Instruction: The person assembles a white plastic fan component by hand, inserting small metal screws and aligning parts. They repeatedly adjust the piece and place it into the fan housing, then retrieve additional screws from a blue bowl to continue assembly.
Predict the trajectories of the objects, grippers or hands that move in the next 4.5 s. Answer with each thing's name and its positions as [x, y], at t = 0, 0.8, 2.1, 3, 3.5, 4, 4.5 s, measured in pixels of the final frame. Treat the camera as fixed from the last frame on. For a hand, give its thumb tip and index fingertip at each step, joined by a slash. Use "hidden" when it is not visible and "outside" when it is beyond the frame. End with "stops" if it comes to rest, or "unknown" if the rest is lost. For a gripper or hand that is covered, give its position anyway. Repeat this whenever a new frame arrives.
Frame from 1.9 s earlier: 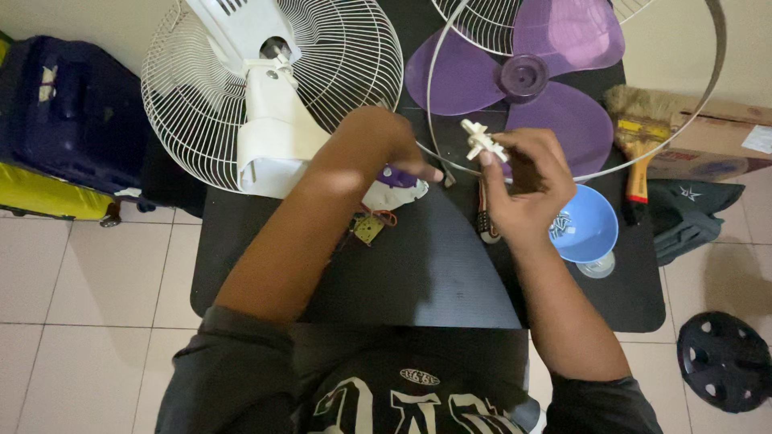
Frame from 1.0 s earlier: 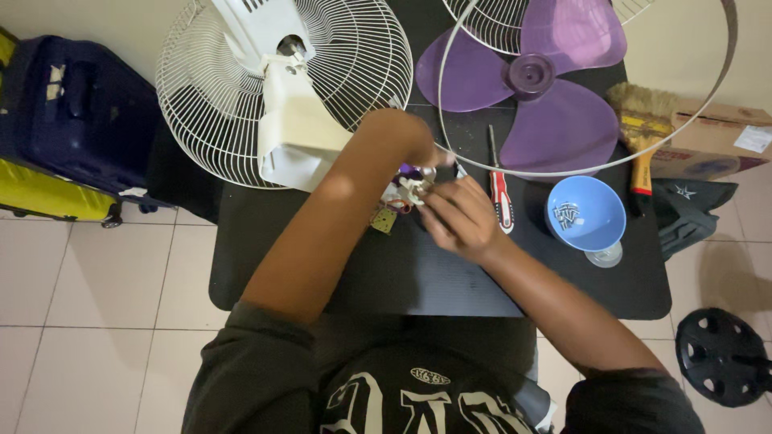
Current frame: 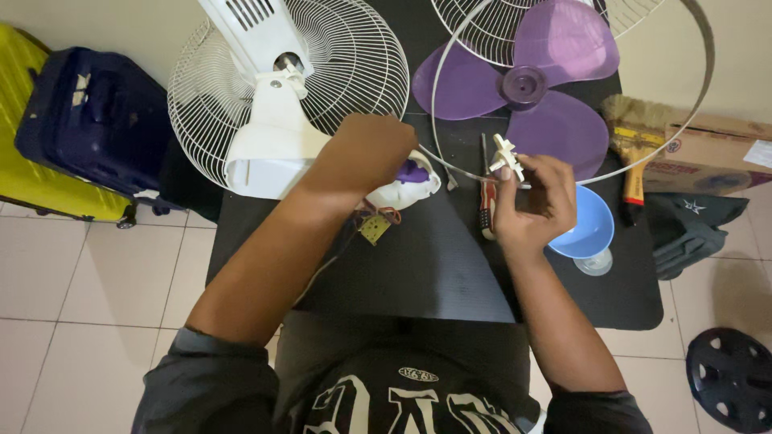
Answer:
white fan body with wire guard: [280, 106] [292, 107] [302, 106] [300, 105] stops
small white plastic knob piece: [505, 158] [463, 166] hidden hidden hidden hidden hidden
left hand: [400, 152]/[400, 152] [450, 166]/[410, 163] [459, 148]/[437, 140] [454, 152]/[435, 139] [451, 159]/[431, 148] stops
right hand: [509, 164]/[522, 155] [465, 182]/[477, 176] [408, 195]/[403, 178] [403, 198]/[403, 200] [400, 206]/[395, 198] [397, 205]/[393, 188] [400, 189]/[414, 183]

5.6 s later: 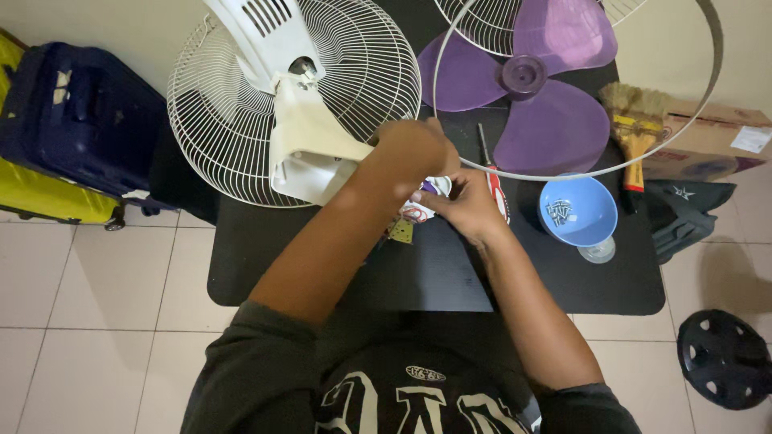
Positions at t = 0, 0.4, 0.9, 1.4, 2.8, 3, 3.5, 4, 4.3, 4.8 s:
left hand: [456, 158]/[437, 142] [456, 205]/[444, 187] [411, 202]/[428, 180] [407, 204]/[425, 179] [407, 198]/[408, 178] [407, 203]/[408, 180] [405, 200]/[408, 186] [410, 203]/[407, 191] [411, 205]/[405, 191] [409, 200]/[408, 185]

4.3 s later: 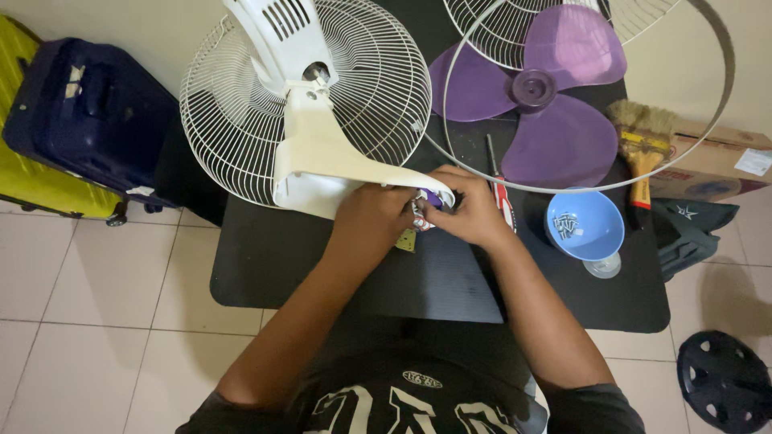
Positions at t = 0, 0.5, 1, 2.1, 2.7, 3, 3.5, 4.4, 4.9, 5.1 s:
small white plastic knob piece: [420, 199] [417, 200] [418, 198] [414, 196] [415, 196] [416, 196] hidden hidden [425, 182] [431, 178]
left hand: [417, 212]/[410, 198] [414, 208]/[414, 193] [417, 199]/[414, 192] [410, 204]/[406, 193] [419, 197]/[412, 194] [413, 199]/[408, 192] [415, 202]/[408, 194] [417, 198]/[408, 185] [419, 188]/[424, 174] [427, 188]/[431, 170]
right hand: [424, 208]/[417, 186] [424, 207]/[414, 182] [420, 205]/[414, 181] [416, 204]/[411, 179] [421, 204]/[412, 178] [419, 204]/[410, 179] [418, 204]/[410, 178] [417, 206]/[410, 180] [429, 189]/[428, 164] [431, 183]/[431, 160]

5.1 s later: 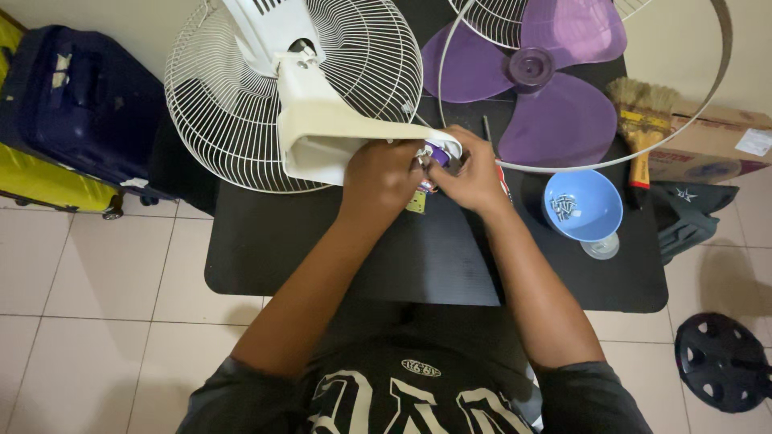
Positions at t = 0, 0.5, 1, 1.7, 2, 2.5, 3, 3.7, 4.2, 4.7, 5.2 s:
left hand: [420, 165]/[423, 147] [414, 164]/[419, 141] [411, 163]/[418, 143] [414, 168]/[416, 149] [413, 168]/[415, 144] [408, 166]/[413, 150] [412, 170]/[415, 151] [405, 166]/[412, 144] [404, 170]/[412, 148] stops
right hand: [424, 162]/[423, 138] [421, 164]/[419, 141] [420, 165]/[418, 139] [430, 164]/[430, 131] [436, 168]/[435, 151] [428, 178]/[420, 160] [421, 183]/[416, 157] [417, 195]/[412, 164] [413, 193]/[413, 159] stops

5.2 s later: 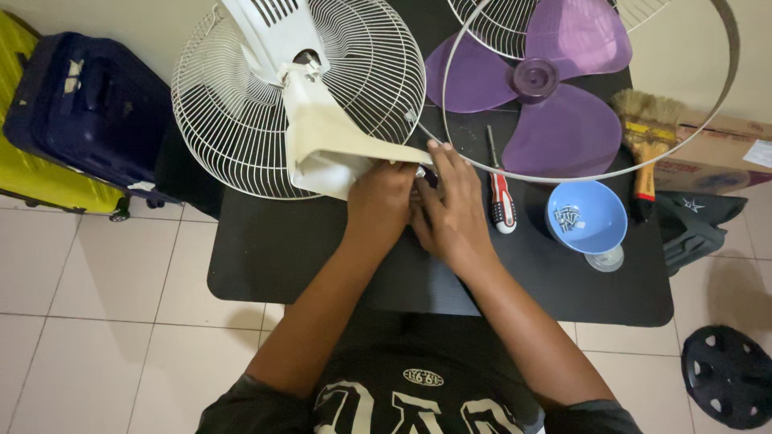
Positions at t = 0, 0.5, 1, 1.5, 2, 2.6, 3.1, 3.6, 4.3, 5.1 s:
white fan body with wire guard: [312, 101] [314, 99] [311, 96] [304, 101] [295, 99] [297, 97] [302, 96] [304, 99] [298, 97] [312, 89]
small metal screw: hidden hidden hidden hidden hidden hidden [458, 197] [428, 184] [425, 195] [520, 203]
left hand: [410, 183]/[417, 161] [414, 185]/[417, 162] [412, 184]/[416, 162] [404, 181]/[407, 168] [408, 181]/[409, 167] [403, 180]/[406, 167] [400, 178]/[410, 161] [406, 180]/[411, 159] [403, 180]/[406, 162] [482, 204]/[483, 182]
right hand: [416, 204]/[418, 176] [419, 202]/[421, 174] [424, 204]/[419, 179] [437, 197]/[436, 180] [582, 216]/[583, 202] [580, 217]/[586, 214] [456, 208]/[462, 191] [428, 194]/[435, 180] [428, 204]/[433, 190] [518, 210]/[531, 202]

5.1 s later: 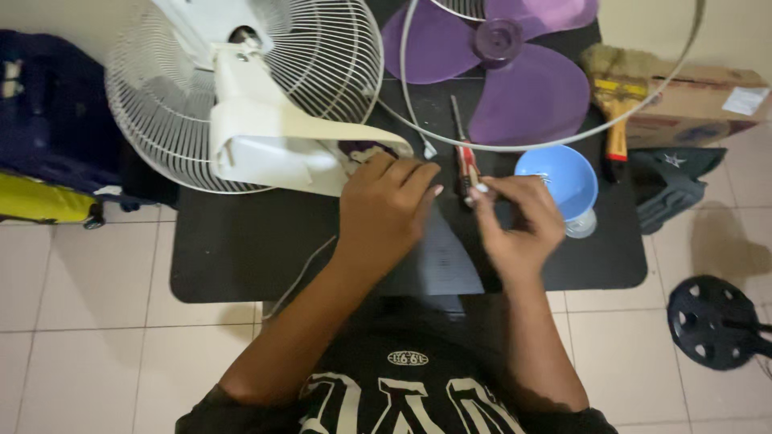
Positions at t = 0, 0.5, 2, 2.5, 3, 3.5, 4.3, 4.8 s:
white fan body with wire guard: [247, 82] [253, 98] stops
small metal screw: [480, 183] [651, 185] [617, 188] [618, 189] [620, 190] [627, 188] [491, 123] [462, 131]
small metal screw: hidden hidden hidden hidden hidden [579, 183] [485, 119] [452, 127]
left hand: [437, 189]/[435, 166] [546, 203]/[569, 190] [542, 184]/[542, 182] [528, 190]/[530, 191] [540, 191]/[544, 188] [570, 186]/[585, 177] [467, 126]/[475, 106] [443, 126]/[441, 114]
right hand: [479, 191]/[490, 182] [642, 185]/[656, 184] [610, 189]/[622, 185] [609, 189]/[621, 185] [610, 190]/[622, 185] [616, 193]/[632, 185] [488, 139]/[500, 117] [463, 142]/[468, 124]

